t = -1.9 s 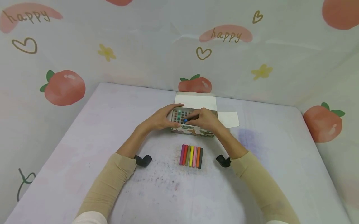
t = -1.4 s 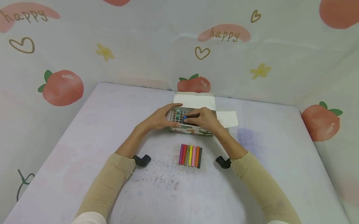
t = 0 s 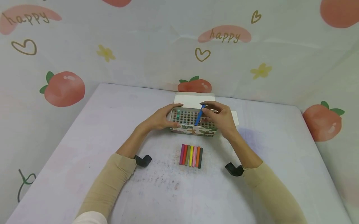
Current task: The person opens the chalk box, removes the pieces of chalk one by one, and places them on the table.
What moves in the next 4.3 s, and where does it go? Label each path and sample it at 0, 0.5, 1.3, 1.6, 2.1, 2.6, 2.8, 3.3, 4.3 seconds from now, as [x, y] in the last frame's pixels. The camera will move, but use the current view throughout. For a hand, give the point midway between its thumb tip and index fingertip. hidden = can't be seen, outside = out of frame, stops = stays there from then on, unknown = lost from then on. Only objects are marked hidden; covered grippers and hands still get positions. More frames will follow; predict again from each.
blue chalk stick: [200, 116] [208, 125] [209, 144] [209, 150] [207, 158] [204, 159] stops
right hand: [201, 107] [208, 116] [207, 136] [207, 142] [205, 149] [205, 150] [205, 150] [202, 142] [192, 119]

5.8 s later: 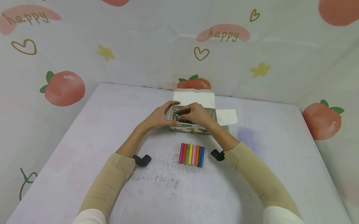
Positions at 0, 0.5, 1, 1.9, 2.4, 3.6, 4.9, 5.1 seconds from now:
teal green chalk stick: [177, 116] [177, 115] [178, 109] [188, 113] [195, 121] [208, 144] [206, 157] [206, 157]
right hand: [175, 116] [174, 116] [176, 110] [186, 105] [193, 113] [205, 136] [206, 148] [206, 148]

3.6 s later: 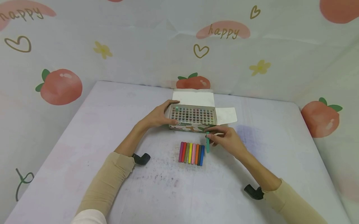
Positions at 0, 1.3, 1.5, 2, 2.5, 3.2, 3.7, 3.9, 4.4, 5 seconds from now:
teal green chalk stick: [208, 142] [206, 156] stops
right hand: [205, 135] [206, 147] [205, 147] [204, 143] [198, 126] [188, 111] [182, 108] [178, 107] [175, 110] [175, 108]

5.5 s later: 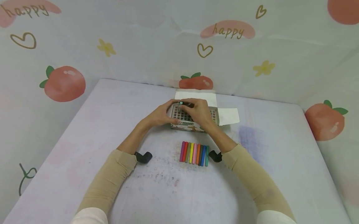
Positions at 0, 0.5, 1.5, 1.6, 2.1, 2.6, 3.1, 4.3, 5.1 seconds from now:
pale mint chalk stick: [181, 105] [187, 102] [211, 113] [212, 115] [219, 126] [218, 138] [215, 147] [214, 155] [211, 156]
right hand: [178, 104] [187, 97] [211, 103] [212, 105] [218, 118] [217, 131] [215, 141] [212, 149] [213, 149]

